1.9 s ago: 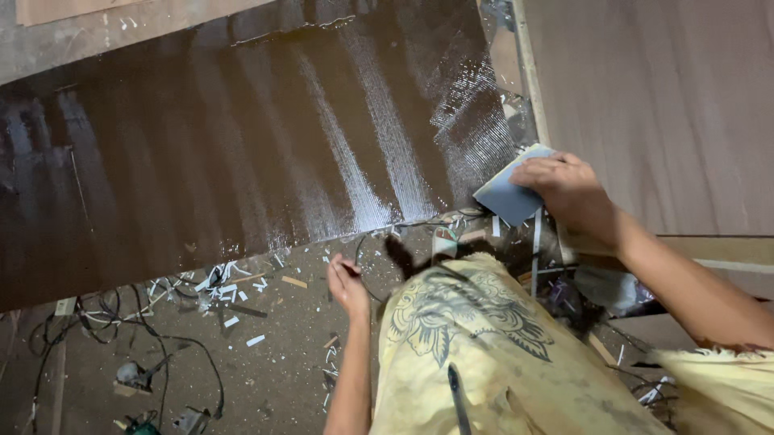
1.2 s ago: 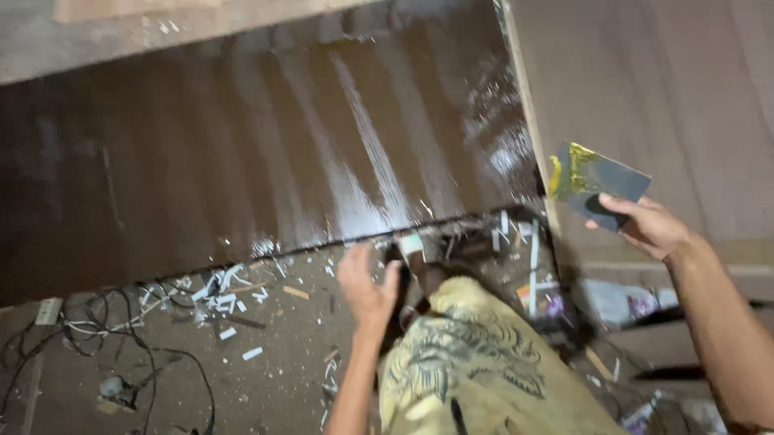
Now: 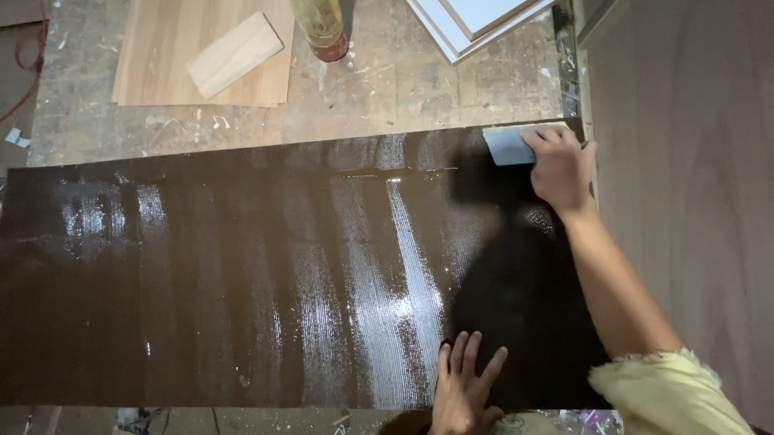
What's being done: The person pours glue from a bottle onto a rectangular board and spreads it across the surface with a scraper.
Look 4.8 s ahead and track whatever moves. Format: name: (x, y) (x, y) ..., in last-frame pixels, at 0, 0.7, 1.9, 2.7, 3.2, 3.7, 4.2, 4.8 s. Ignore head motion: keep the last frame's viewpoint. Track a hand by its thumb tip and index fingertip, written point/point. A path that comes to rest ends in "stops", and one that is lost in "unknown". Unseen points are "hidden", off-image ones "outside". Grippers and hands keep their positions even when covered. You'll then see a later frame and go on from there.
blue-grey flat glue scraper: (522, 144) (547, 204) (603, 400) (483, 152) (486, 144) (486, 161) (522, 309) outside
left hand: (499, 419)/(504, 350) (500, 409)/(515, 357) outside/(460, 396) (469, 414)/(478, 355) (468, 410)/(477, 355) (461, 403)/(476, 354) outside/(446, 389) outside/(406, 417)
right hand: (548, 162)/(524, 135) (588, 221)/(549, 193) (596, 428)/outside (500, 172)/(480, 143) (502, 165)/(484, 138) (516, 176)/(495, 156) (546, 339)/(523, 302) outside

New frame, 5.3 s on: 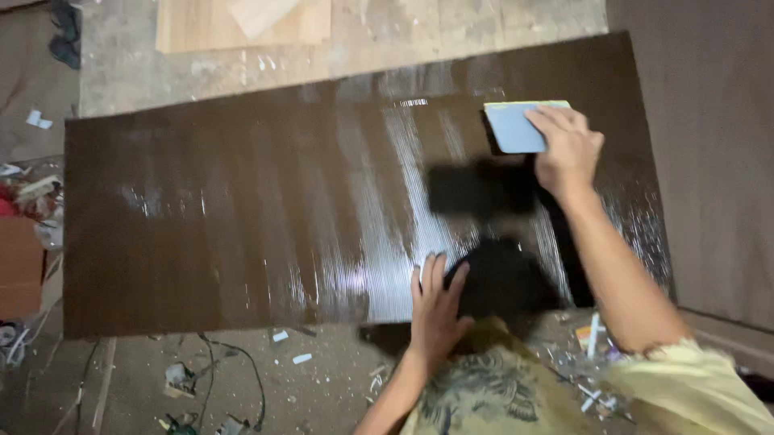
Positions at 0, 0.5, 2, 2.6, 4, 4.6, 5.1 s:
blue-grey flat glue scraper: (526, 127) (493, 74) (534, 289) (559, 229) (456, 80) (492, 243) (495, 337)
left hand: (475, 320)/(465, 265) (472, 324)/(468, 266) (461, 307)/(472, 276) (444, 323)/(431, 265) (436, 325)/(438, 267) (418, 313)/(426, 284) (392, 337)/(383, 294)
right hand: (554, 149)/(529, 114) (512, 94)/(488, 64) (560, 316)/(531, 284) (574, 262)/(559, 229) (479, 103)/(456, 77) (511, 266)/(492, 240) (524, 359)/(516, 343)

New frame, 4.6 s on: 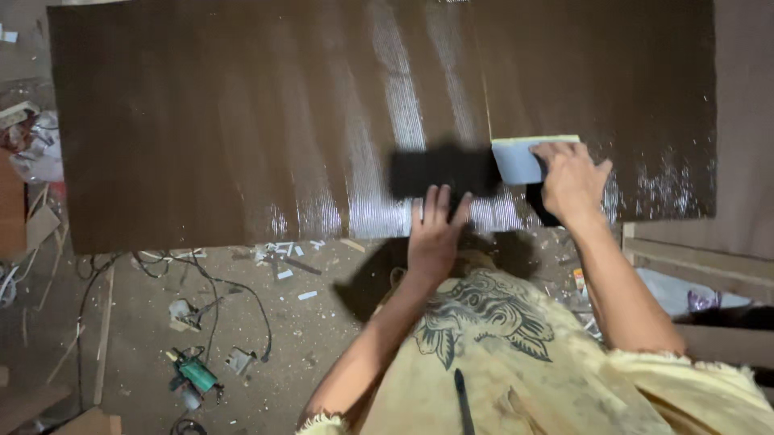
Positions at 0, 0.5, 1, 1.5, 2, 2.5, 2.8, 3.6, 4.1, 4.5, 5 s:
blue-grey flat glue scraper: (535, 160) (527, 257) (485, 34) outside outside (471, 69) (488, 173) (462, 103) outside outside outside
left hand: (453, 231)/(470, 196) (428, 253)/(426, 204) (435, 246)/(430, 188) (435, 234)/(447, 192) (432, 231)/(448, 184) (424, 228)/(444, 192) (426, 236)/(429, 199) (404, 249)/(394, 189) (403, 248)/(401, 190) stops
right hand: (554, 183)/(535, 157) (557, 275)/(548, 261) (510, 64)/(486, 20) (472, 10)/outside (481, 8)/outside (499, 87)/(483, 60) (505, 198)/(492, 169) (487, 128)/(460, 91) (419, 17)/outside (429, 12)/outside (435, 11)/outside

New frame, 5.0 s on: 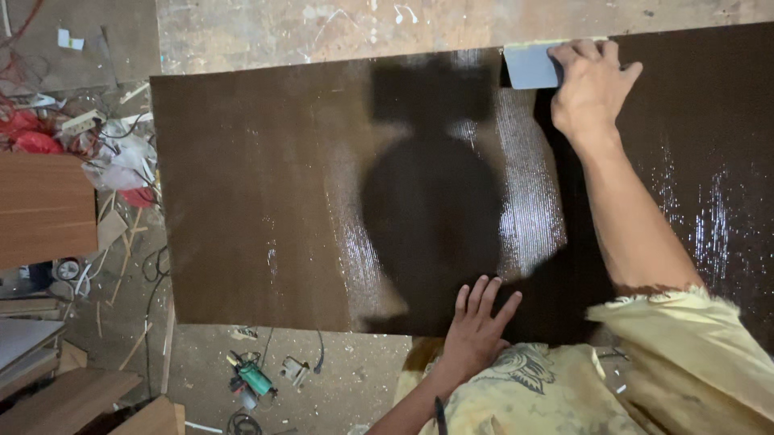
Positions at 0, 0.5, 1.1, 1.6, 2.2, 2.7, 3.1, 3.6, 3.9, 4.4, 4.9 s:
blue-grey flat glue scraper: (549, 65) (557, 122) (567, 323) (585, 340) (490, 76) (494, 70) (495, 70) (513, 231) (521, 311) (539, 353) (447, 114)
left hand: (508, 346)/(518, 295) (509, 342)/(511, 290) (474, 356)/(479, 314) (458, 368)/(433, 320) (463, 331)/(480, 294) (453, 314)/(482, 292) (470, 337)/(478, 290) (472, 336)/(463, 288) (455, 335)/(458, 292) (420, 342)/(395, 298) (428, 324)/(437, 291)
right hand: (573, 96)/(552, 51) (583, 148)/(565, 114) (584, 354)/(570, 317) (602, 384)/(583, 334) (498, 111)/(483, 61) (509, 102)/(492, 55) (520, 104)/(496, 57) (528, 265)/(515, 215) (541, 340)/(524, 306) (540, 402)/(545, 358) (456, 145)/(441, 97)

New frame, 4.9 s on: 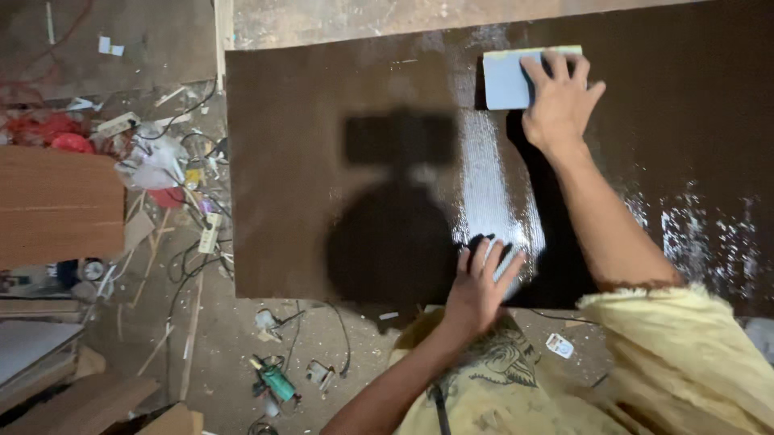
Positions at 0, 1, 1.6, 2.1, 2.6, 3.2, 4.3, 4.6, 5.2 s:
blue-grey flat glue scraper: (530, 79) (518, 44) (534, 210) (536, 327) (530, 184) (472, 50) (483, 128) (487, 225) (479, 331)
left hand: (505, 292)/(520, 254) (496, 292)/(519, 248) (483, 293)/(506, 274) (438, 323)/(425, 280) (448, 307)/(439, 251) (442, 309)/(450, 257) (420, 278)/(443, 260) (428, 321)/(431, 275) (411, 322)/(393, 275)
right hand: (536, 109)/(525, 62) (531, 75)/(516, 27) (559, 226)/(549, 209) (570, 348)/(553, 325) (549, 223)/(541, 184) (479, 75)/(466, 35) (507, 147)/(502, 120) (506, 245)/(492, 224) (498, 351)/(493, 323)

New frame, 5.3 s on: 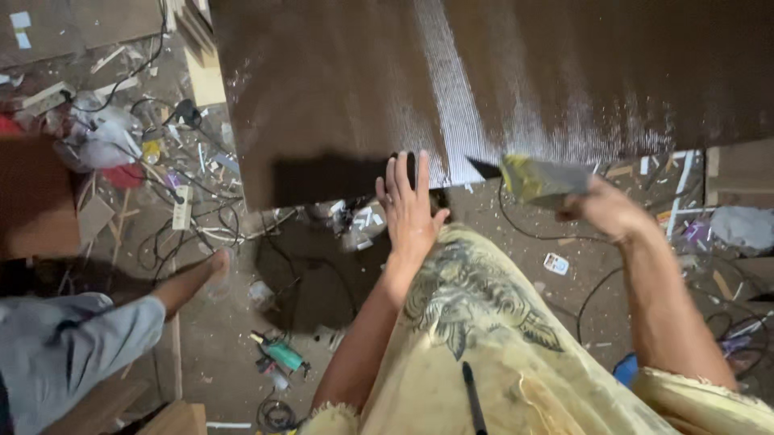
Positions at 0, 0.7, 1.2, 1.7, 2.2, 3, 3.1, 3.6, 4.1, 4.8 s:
blue-grey flat glue scraper: (544, 180) outside outside outside (485, 175) outside outside outside (439, 135) (477, 146)
left hand: (448, 217)/(424, 157) (433, 201)/(424, 136) (434, 204)/(429, 137) (403, 172)/(427, 133) (397, 205)/(417, 149) (386, 202)/(358, 135) (383, 195)/(358, 133) (385, 206)/(367, 139) (354, 206)/(367, 162) (354, 227)/(320, 166)
right hand: (570, 208)/(552, 194) outside outside outside (506, 191)/(490, 167) outside outside outside (464, 153)/(444, 132) (485, 181)/(479, 172)

